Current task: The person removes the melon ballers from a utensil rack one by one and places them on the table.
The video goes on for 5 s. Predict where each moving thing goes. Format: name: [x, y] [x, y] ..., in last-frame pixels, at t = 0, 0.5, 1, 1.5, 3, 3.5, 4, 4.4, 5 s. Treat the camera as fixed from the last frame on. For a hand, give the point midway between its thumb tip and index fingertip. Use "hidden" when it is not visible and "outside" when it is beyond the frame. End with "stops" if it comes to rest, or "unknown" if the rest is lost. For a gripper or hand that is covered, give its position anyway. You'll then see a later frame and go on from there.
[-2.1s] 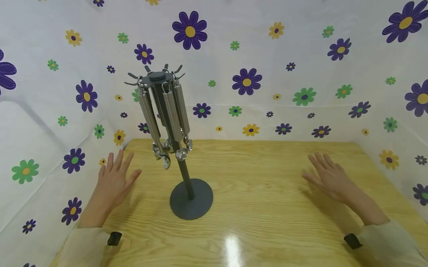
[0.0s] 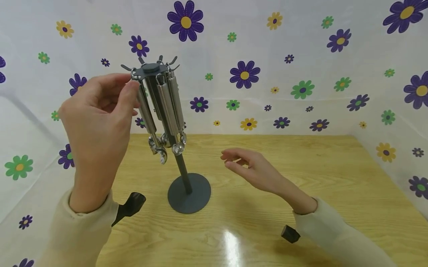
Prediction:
steel melon baller with round scoop: [171, 115] [171, 115] [171, 115] [168, 114] [181, 123] [217, 118] [232, 127] [236, 136] [233, 152]
left hand: [138, 81] [148, 78] stops
right hand: [224, 159] [206, 154] [189, 141] [178, 128] [182, 127] [214, 126] [229, 132] [233, 141] [231, 154]

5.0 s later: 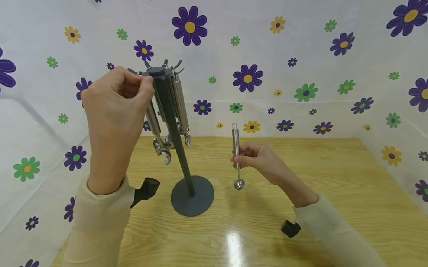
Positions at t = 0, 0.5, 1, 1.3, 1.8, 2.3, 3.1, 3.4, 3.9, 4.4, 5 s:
steel melon baller with round scoop: [237, 154] [232, 167] [232, 168] [231, 169] stops
right hand: [235, 157] [230, 167] [230, 166] [230, 165] [231, 166] [232, 166] [232, 169] [231, 169] [232, 166] [227, 147] [211, 126]

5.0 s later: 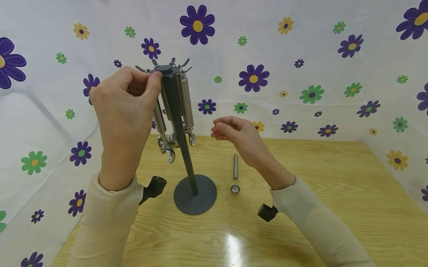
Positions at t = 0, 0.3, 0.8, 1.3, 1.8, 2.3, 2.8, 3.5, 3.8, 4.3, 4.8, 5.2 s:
steel melon baller with small scoop: [188, 111] [188, 111] [188, 111] [185, 113] [185, 118] [199, 114] [231, 120] [262, 147] [259, 158] [249, 170] stops
right hand: [216, 125] [207, 118] [198, 113] [190, 114] [184, 116] [197, 113] [229, 120] [258, 146] [256, 154] [247, 165] stops

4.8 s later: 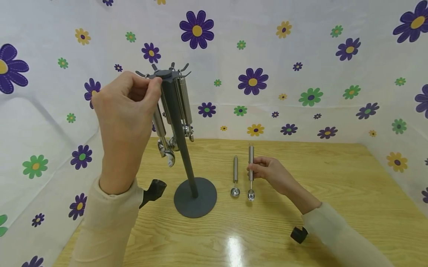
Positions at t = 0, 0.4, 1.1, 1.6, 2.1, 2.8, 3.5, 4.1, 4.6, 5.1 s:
right hand: [249, 166] [249, 165] [248, 166] [247, 167] [246, 169] [245, 170] [246, 169] [236, 144] [211, 121] [194, 107]

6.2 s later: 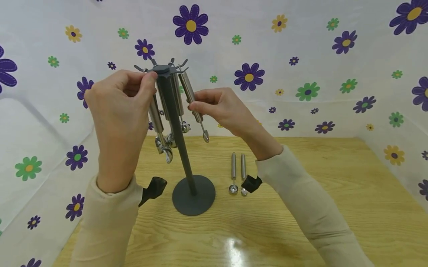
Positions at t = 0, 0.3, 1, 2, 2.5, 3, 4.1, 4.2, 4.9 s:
steel melon baller with oval scoop: [195, 108] [207, 106] [212, 106] [230, 98] [254, 110] [270, 131] [264, 165] [261, 167] [256, 170]
right hand: [192, 105] [203, 104] [209, 104] [227, 98] [250, 109] [264, 126] [259, 158] [257, 160] [253, 162]

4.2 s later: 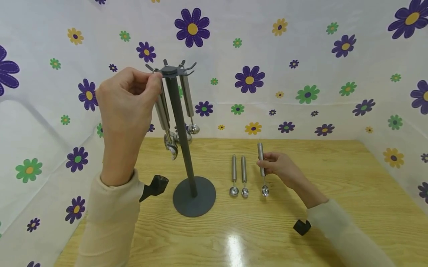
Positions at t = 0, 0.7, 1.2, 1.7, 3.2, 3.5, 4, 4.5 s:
steel melon baller with oval scoop: [262, 169] [257, 172] [257, 173] [257, 175] stops
right hand: [257, 162] [253, 164] [253, 167] [253, 169] [219, 123] [202, 104] [188, 97] [191, 104]

